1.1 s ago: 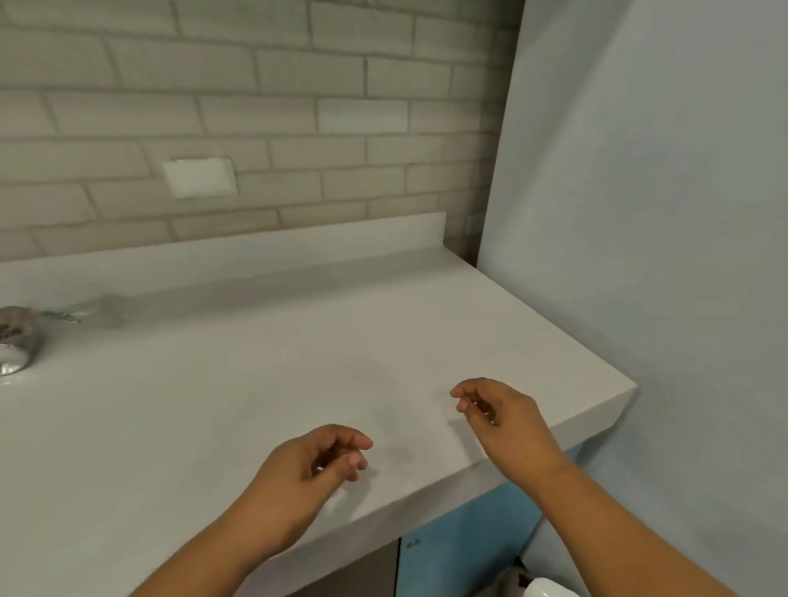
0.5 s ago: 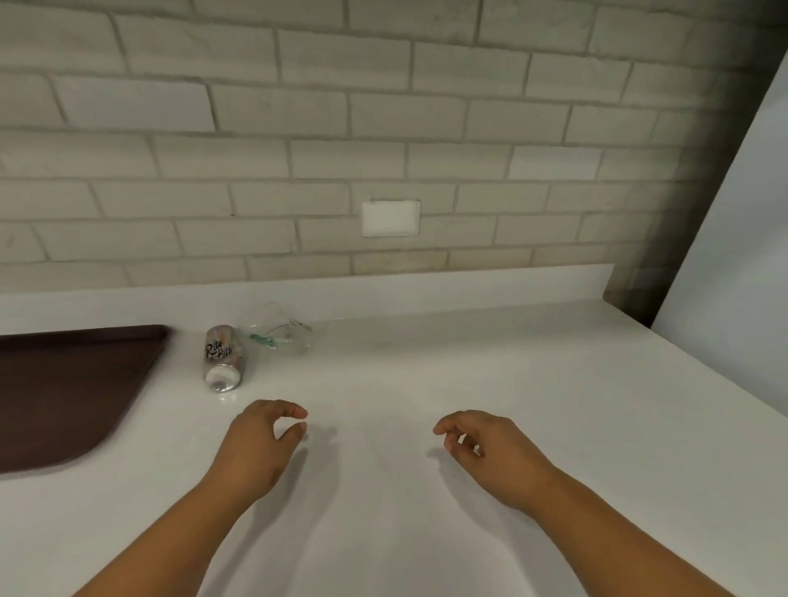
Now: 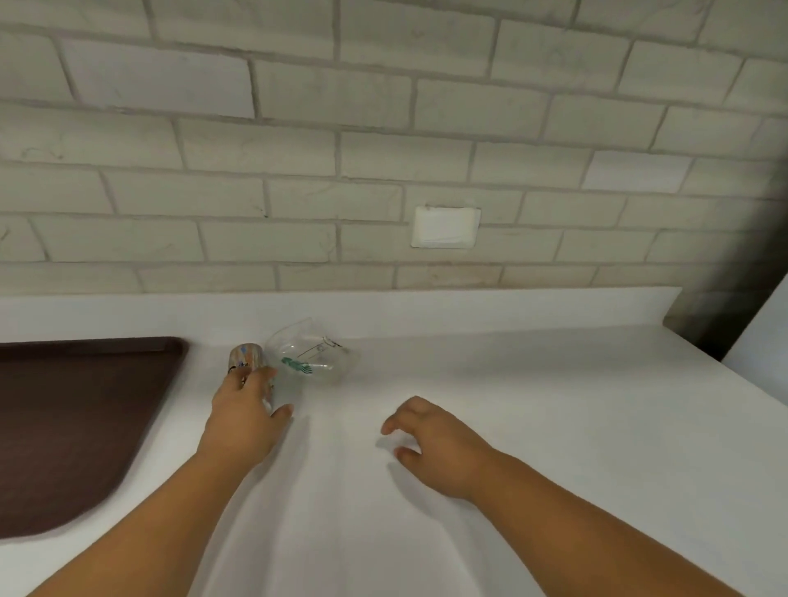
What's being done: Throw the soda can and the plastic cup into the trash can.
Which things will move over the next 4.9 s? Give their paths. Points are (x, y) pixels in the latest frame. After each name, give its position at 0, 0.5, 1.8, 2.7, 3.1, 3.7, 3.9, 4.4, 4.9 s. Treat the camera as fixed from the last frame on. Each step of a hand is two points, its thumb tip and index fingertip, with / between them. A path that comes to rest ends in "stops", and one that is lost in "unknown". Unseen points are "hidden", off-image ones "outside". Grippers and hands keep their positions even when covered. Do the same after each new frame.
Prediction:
crushed silver soda can: (248, 364) (252, 375) (270, 406) (569, 553) outside outside outside outside outside
clear plastic cup with green logo: (309, 353) (309, 353) (429, 438) (717, 581) outside outside outside outside outside
left hand: (291, 406)/(271, 371) (280, 406)/(262, 381) (270, 438)/(253, 410) outside/(571, 556) outside outside outside outside outside
right hand: (395, 443)/(379, 427) (335, 389)/(321, 339) (444, 475)/(443, 429) outside outside outside outside outside outside

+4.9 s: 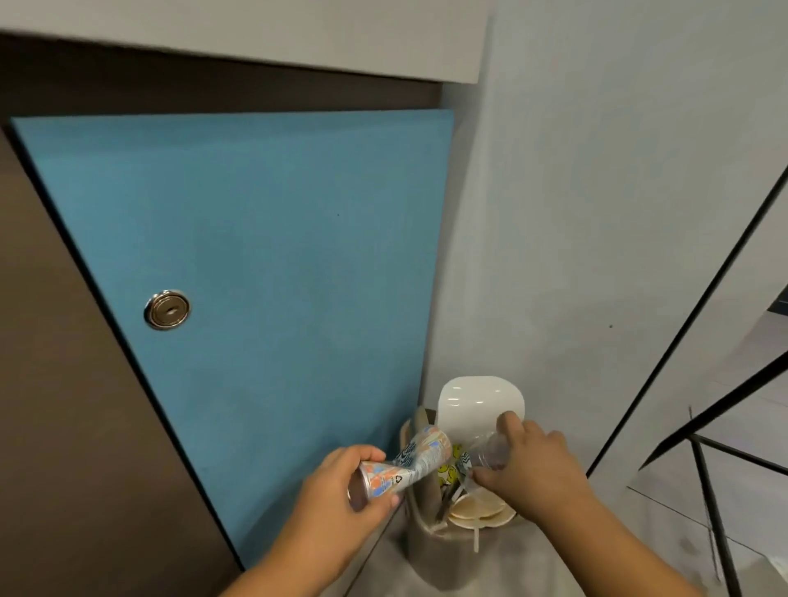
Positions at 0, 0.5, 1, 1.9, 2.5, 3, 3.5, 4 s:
crushed silver soda can: (403, 469) (451, 467) (471, 471) (460, 472) (460, 472) (460, 472) hidden hidden
clear plastic cup with green logo: (483, 455) (530, 452) (544, 463) (494, 469) (526, 467) (498, 469) (466, 474) (472, 477)
left hand: (400, 505)/(390, 465) (450, 484)/(431, 444) (467, 513)/(465, 459) (478, 481)/(470, 429) (492, 500)/(488, 423) (422, 491)/(425, 455) (420, 489)/(424, 454) (417, 495)/(423, 464)
right hand: (471, 461)/(499, 422) (526, 454)/(559, 431) (543, 482)/(577, 455) (540, 492)/(557, 411) (545, 518)/(547, 421) (484, 500)/(497, 440) (486, 484)/(464, 429) (490, 501)/(494, 448)

